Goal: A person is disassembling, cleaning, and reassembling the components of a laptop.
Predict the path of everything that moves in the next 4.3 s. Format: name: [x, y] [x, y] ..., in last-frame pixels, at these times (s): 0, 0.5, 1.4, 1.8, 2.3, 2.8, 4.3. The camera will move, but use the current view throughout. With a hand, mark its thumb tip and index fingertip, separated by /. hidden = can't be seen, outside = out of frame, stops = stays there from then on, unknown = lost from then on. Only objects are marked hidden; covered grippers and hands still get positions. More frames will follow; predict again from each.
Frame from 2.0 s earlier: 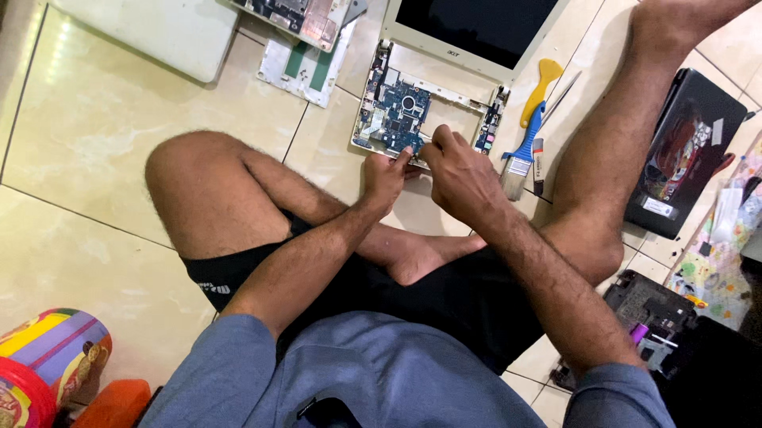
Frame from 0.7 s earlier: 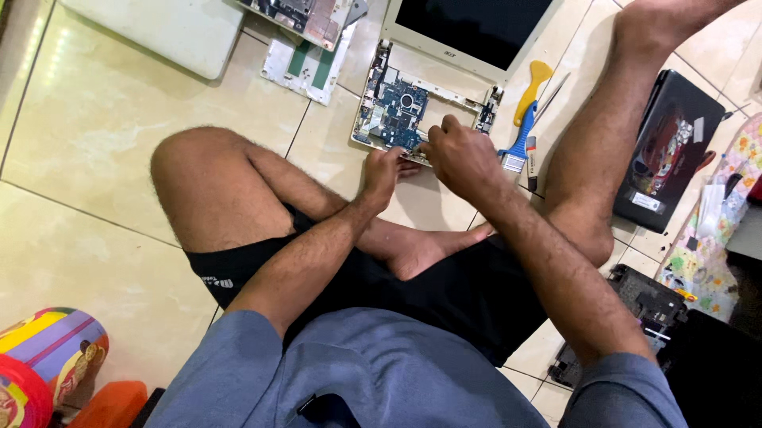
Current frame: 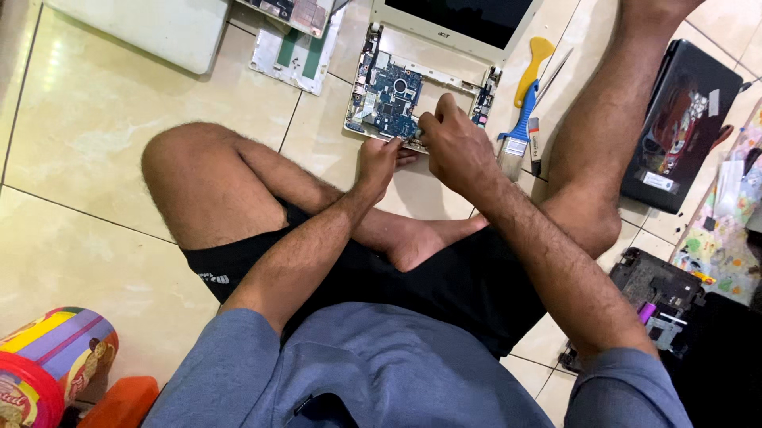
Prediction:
white Acer netbook with exposed motherboard: [436, 55] [436, 58] [436, 61] [435, 58] [435, 55] [438, 49] [450, 36]
right hand: [423, 135]/[428, 131] [430, 136]/[431, 128] [434, 131]/[430, 134] [426, 131]/[423, 130] [428, 132]/[432, 124] [419, 131]/[421, 127] [447, 184]/[447, 178]

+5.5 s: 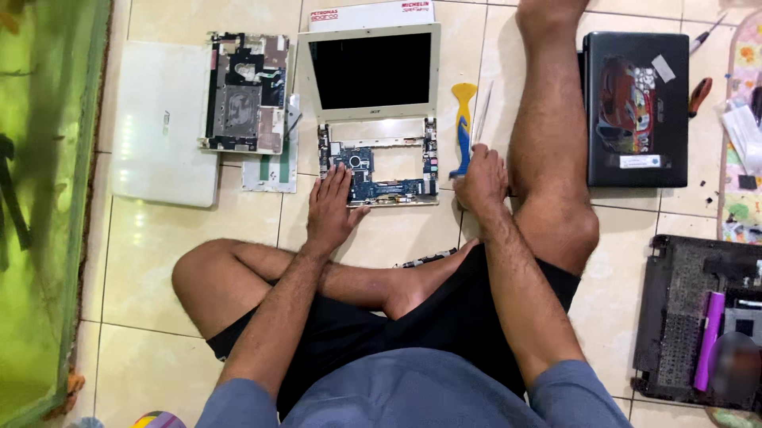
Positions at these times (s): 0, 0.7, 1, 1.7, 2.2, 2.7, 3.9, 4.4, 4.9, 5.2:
blue-handled paintbrush: [463, 155] [423, 160] [421, 190] [341, 139] [334, 178] [327, 144] [426, 176] [472, 121] [438, 118] [439, 114]
left hand: [371, 209]/[350, 172] [369, 209]/[351, 170] [369, 209]/[350, 170] [342, 209]/[311, 161] [343, 205]/[311, 158] [342, 211]/[328, 177] stops
right hand: [456, 181]/[474, 152] [423, 173]/[407, 161] [415, 208]/[404, 198] [333, 136]/[324, 135] [327, 193]/[322, 192] [328, 149]/[322, 153] [418, 181]/[416, 187] [463, 117]/[457, 111] [432, 130]/[440, 125] [428, 123]/[438, 125]

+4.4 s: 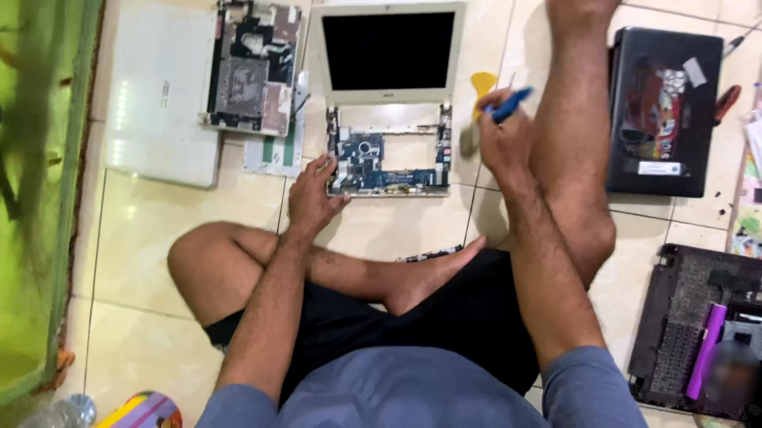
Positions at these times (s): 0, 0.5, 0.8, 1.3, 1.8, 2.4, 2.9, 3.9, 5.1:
blue-handled paintbrush: [492, 117] [455, 110] [455, 106] [471, 120] [474, 139] stops
white and green palmrest cover: [252, 68] [252, 68] [252, 68] [252, 68] [252, 68] [242, 53] [397, 92] [385, 153] [389, 152]
left hand: [349, 198]/[336, 160] [349, 199]/[337, 159] [349, 198]/[337, 159] [350, 198]/[338, 160] [351, 186]/[334, 156] [261, 122]/[261, 131] [358, 164]/[361, 155] [329, 159]/[332, 152] [332, 163]/[328, 147]
right hand: [483, 111]/[477, 105] [447, 122]/[456, 118] [443, 114]/[453, 117] [458, 140]/[476, 112] [437, 196]/[431, 171] [428, 193]/[429, 169] [385, 189]/[398, 159] [445, 168]/[452, 140] [445, 176]/[453, 145]

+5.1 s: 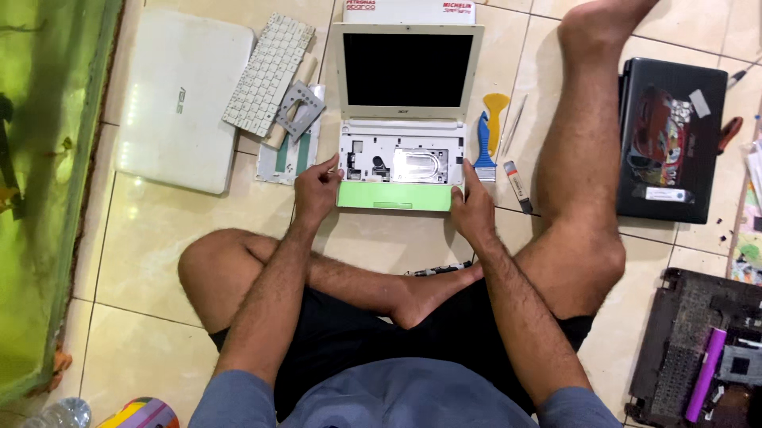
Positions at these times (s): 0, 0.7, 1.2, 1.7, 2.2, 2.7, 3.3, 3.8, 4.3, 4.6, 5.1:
white Acer netbook with exposed motherboard: [404, 115] [404, 115] [404, 112] [408, 134] [385, 158] [392, 162] [394, 168] [401, 159] [401, 163] [408, 158] [427, 147]
white and green palmrest cover: [400, 166] [401, 166] [402, 164] [406, 184] [391, 219] [394, 219] [392, 216] [393, 204] [398, 201] [408, 189] [420, 179]
left hand: [343, 174]/[339, 158] [340, 175]/[339, 158] [341, 143]/[341, 136] [351, 161]/[348, 152] [311, 176]/[322, 170] [330, 175]/[335, 172] [332, 181]/[336, 176] [334, 187]/[332, 170] [352, 240]/[345, 217] [351, 202]/[352, 202] [367, 194]/[363, 188]
right hand: [454, 192]/[463, 161] [440, 194]/[461, 163] [459, 140]/[469, 124] [466, 151]/[467, 151] [464, 171]/[470, 152] [454, 164]/[455, 164] [448, 175]/[445, 168] [414, 245]/[427, 208] [428, 225]/[426, 225] [441, 207]/[442, 203] [412, 188]/[417, 189]

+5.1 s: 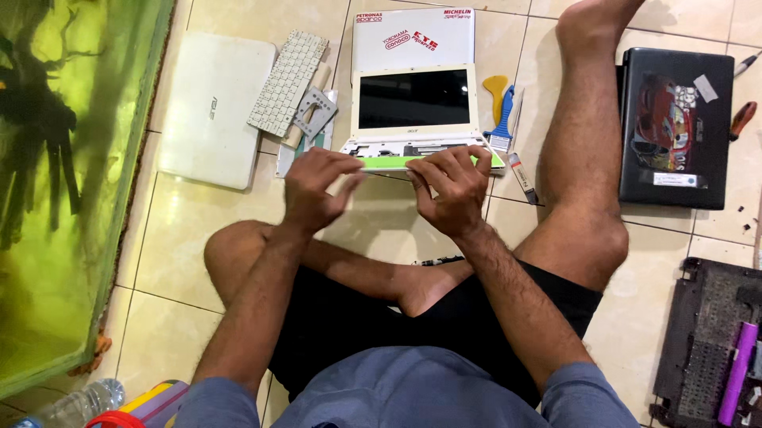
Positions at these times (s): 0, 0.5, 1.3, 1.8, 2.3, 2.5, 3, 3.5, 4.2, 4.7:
white Acer netbook with exposed motherboard: [414, 124] [430, 119] [442, 118] [443, 106] [432, 114] [431, 113] [436, 114] [415, 180] stops
white and green palmrest cover: [411, 155] [426, 150] [437, 142] [431, 129] [426, 140] [426, 141] [426, 134] hidden hidden hidden
left hand: [365, 172]/[362, 167] [408, 164]/[413, 158] [415, 152]/[417, 154] [411, 141]/[414, 137] [414, 156]/[420, 145] [409, 155]/[418, 147] [411, 146]/[405, 136] [398, 150]/[387, 135] stops
right hand: [405, 165]/[410, 166] [425, 159]/[425, 158] [443, 151]/[453, 151] [432, 132]/[452, 133] [424, 148]/[444, 152] [426, 151]/[443, 156] [436, 128]/[448, 136] [415, 153]/[433, 132] [410, 153]/[428, 132] [408, 154]/[425, 130]

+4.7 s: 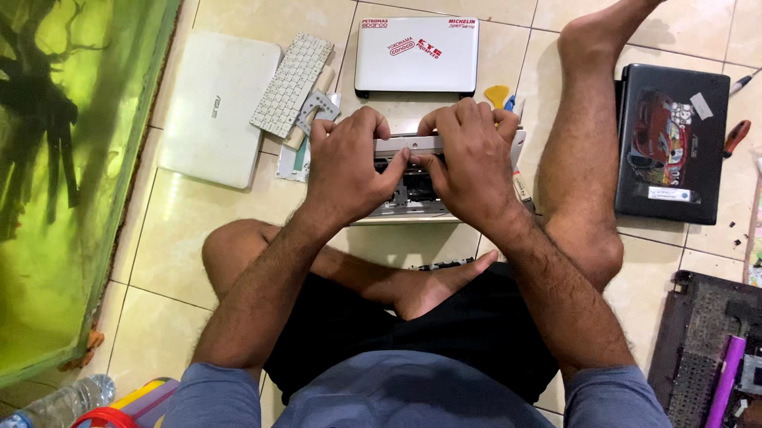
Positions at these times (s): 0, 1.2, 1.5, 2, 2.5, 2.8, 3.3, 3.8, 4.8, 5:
white Acer netbook with exposed motherboard: [413, 184] [407, 234] [407, 236] [407, 235] [406, 234] [404, 230] [406, 215] [402, 225] [433, 178] [440, 149]
left hand: [407, 153]/[385, 137] [398, 201]/[408, 203] [396, 211]/[411, 206] [394, 206]/[405, 204] [395, 214]/[401, 202] [396, 214]/[403, 203] [391, 231]/[396, 216] [373, 257]/[376, 246] [299, 183]/[304, 173] [338, 167]/[331, 153]
right hand: [410, 159]/[427, 137] [412, 199]/[419, 202] [412, 202]/[418, 206] [410, 202]/[417, 206] [408, 206]/[411, 201] [407, 213]/[411, 205] [437, 200]/[433, 180] [453, 225]/[452, 208] [499, 179]/[521, 155] [524, 151]/[547, 129]

